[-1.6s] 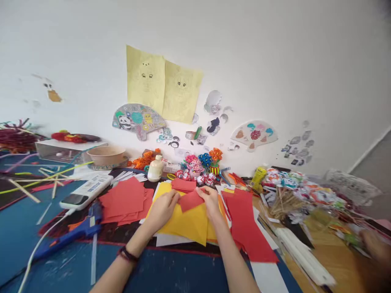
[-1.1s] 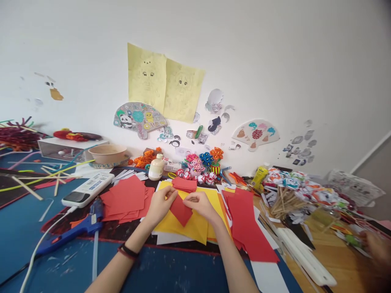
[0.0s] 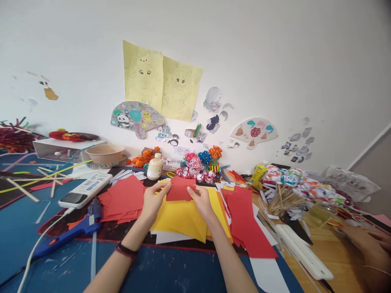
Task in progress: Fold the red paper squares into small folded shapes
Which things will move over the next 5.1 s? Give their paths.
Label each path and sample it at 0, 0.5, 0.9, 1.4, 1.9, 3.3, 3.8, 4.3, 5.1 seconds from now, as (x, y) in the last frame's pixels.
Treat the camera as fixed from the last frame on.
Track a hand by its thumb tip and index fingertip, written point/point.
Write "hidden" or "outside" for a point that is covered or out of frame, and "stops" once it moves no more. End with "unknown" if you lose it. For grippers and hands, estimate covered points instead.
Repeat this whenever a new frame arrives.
red paper square: (179, 193) (182, 210) (190, 201) (187, 201) (185, 195) (179, 221) (180, 216) (179, 210) (180, 197)
left hand: (170, 185)/(172, 186) (178, 199)/(175, 208) (182, 197)/(182, 191) (188, 211)/(190, 189) (186, 199)/(184, 183) (181, 198)/(181, 200) (181, 192)/(182, 196) (175, 193)/(175, 197) (172, 190)/(172, 193)
right hand: (189, 188)/(186, 192) (186, 190)/(190, 200) (198, 186)/(197, 194) (192, 189)/(188, 189) (187, 190)/(184, 185) (183, 198)/(185, 207) (186, 193)/(183, 200) (187, 195)/(185, 199) (191, 192)/(188, 194)

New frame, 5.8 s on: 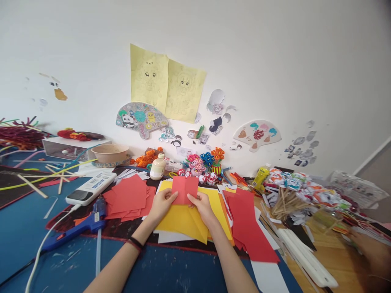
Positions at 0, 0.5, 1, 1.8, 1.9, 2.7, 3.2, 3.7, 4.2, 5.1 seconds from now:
red paper square: (185, 191) (185, 190) (183, 189) (182, 193) (178, 184) (187, 174) (186, 181) stops
red paper square: (131, 193) (131, 193) (131, 193) (131, 193) (131, 193) (131, 193) (131, 193) (127, 194) (183, 185) (188, 186)
left hand: (178, 192)/(177, 196) (178, 192)/(175, 199) (175, 189)/(176, 195) (178, 195)/(174, 203) (178, 191)/(176, 199) (162, 191)/(165, 191) (154, 194)/(147, 189) (144, 191)/(145, 191) (180, 194)/(187, 192) (186, 194)/(186, 180)
right hand: (189, 195)/(187, 196) (190, 194)/(189, 196) (191, 193)/(189, 200) (184, 200)/(188, 207) (187, 194)/(186, 197) (196, 180)/(195, 185) (200, 187)/(199, 187) (196, 190)/(194, 190) (199, 184)/(185, 184) (193, 188)/(192, 181)

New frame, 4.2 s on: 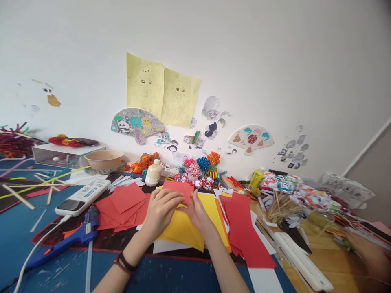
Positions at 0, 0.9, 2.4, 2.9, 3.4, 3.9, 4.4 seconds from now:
red paper square: (178, 193) (183, 193) (178, 205) (179, 206) (177, 207) (173, 210) (174, 210)
left hand: (176, 201)/(183, 199) (182, 201)/(181, 187) (178, 200)/(179, 199) (180, 200)/(182, 196) (178, 197)/(179, 198) (175, 194)/(177, 194) (173, 193)/(173, 194)
right hand: (194, 190)/(181, 190) (189, 195)/(187, 187) (184, 196)/(185, 205) (184, 197)/(185, 207) (184, 198)/(184, 209) (182, 200)/(182, 210) (181, 201)/(181, 211)

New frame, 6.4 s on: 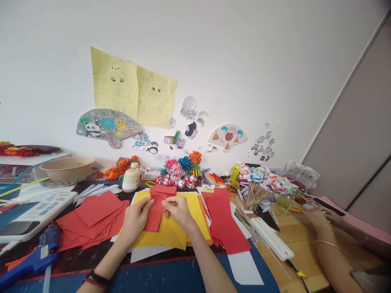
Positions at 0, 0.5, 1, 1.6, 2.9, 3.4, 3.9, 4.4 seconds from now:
red paper square: (155, 213) (159, 208) (163, 204) (164, 201) (172, 203) (157, 214) (156, 216) (156, 202)
left hand: (154, 201)/(151, 210) (157, 203)/(153, 214) (159, 205)/(153, 217) (155, 206)/(151, 214) (155, 205)/(155, 212) (151, 199)/(151, 206) (149, 199)/(150, 203) (146, 196)/(147, 198)
right hand: (164, 201)/(165, 210) (167, 198)/(168, 208) (172, 195)/(172, 205) (173, 194)/(173, 202) (182, 190)/(181, 191) (164, 207)/(164, 208) (162, 208)/(162, 212) (159, 211)/(158, 198)

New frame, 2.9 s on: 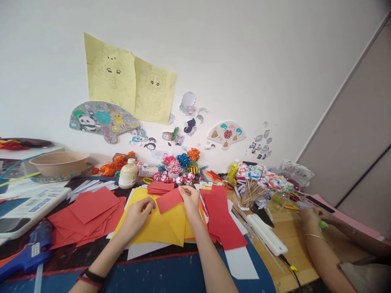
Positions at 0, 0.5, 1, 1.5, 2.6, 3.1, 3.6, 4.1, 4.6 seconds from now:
red paper square: (170, 200) (155, 211) (154, 213) (154, 199) (168, 193) (164, 194) (163, 197) (158, 203) (161, 202)
left hand: (153, 201)/(153, 209) (149, 196)/(149, 202) (147, 196)/(147, 200) (144, 193)/(145, 194) (160, 204)/(159, 194) (163, 207)/(162, 197) (157, 202)/(160, 196) (148, 197)/(147, 189) (158, 206)/(159, 194)
right hand: (181, 187)/(179, 188) (162, 204)/(162, 205) (160, 205)/(160, 209) (157, 208)/(156, 195) (163, 201)/(165, 188) (162, 203)/(162, 189) (165, 201)/(163, 190) (163, 201)/(162, 194) (161, 200)/(160, 195)

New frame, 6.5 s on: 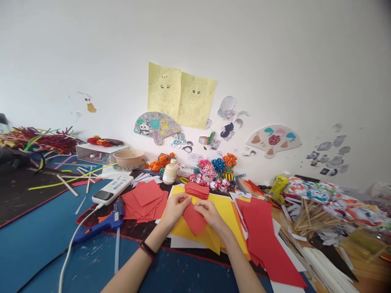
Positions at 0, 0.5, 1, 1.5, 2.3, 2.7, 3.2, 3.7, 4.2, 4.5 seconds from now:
red paper square: (194, 219) (184, 204) (193, 203) (201, 216) (202, 202) (200, 218) (185, 192) (197, 202) (203, 202) (202, 204)
left hand: (192, 196)/(187, 206) (180, 187)/(179, 191) (188, 193)/(187, 197) (195, 208)/(194, 214) (194, 197)/(191, 204) (197, 201)/(194, 209) (180, 188)/(178, 188) (194, 198)/(191, 200) (203, 209)/(202, 199) (198, 200)/(197, 201)
right hand: (194, 206)/(194, 211) (202, 209)/(204, 218) (204, 197)/(202, 199) (207, 199)/(205, 202) (214, 195)/(212, 197) (199, 205)/(197, 208) (201, 202)/(198, 199) (204, 203)/(200, 191) (208, 198)/(203, 192) (210, 197)/(205, 194)

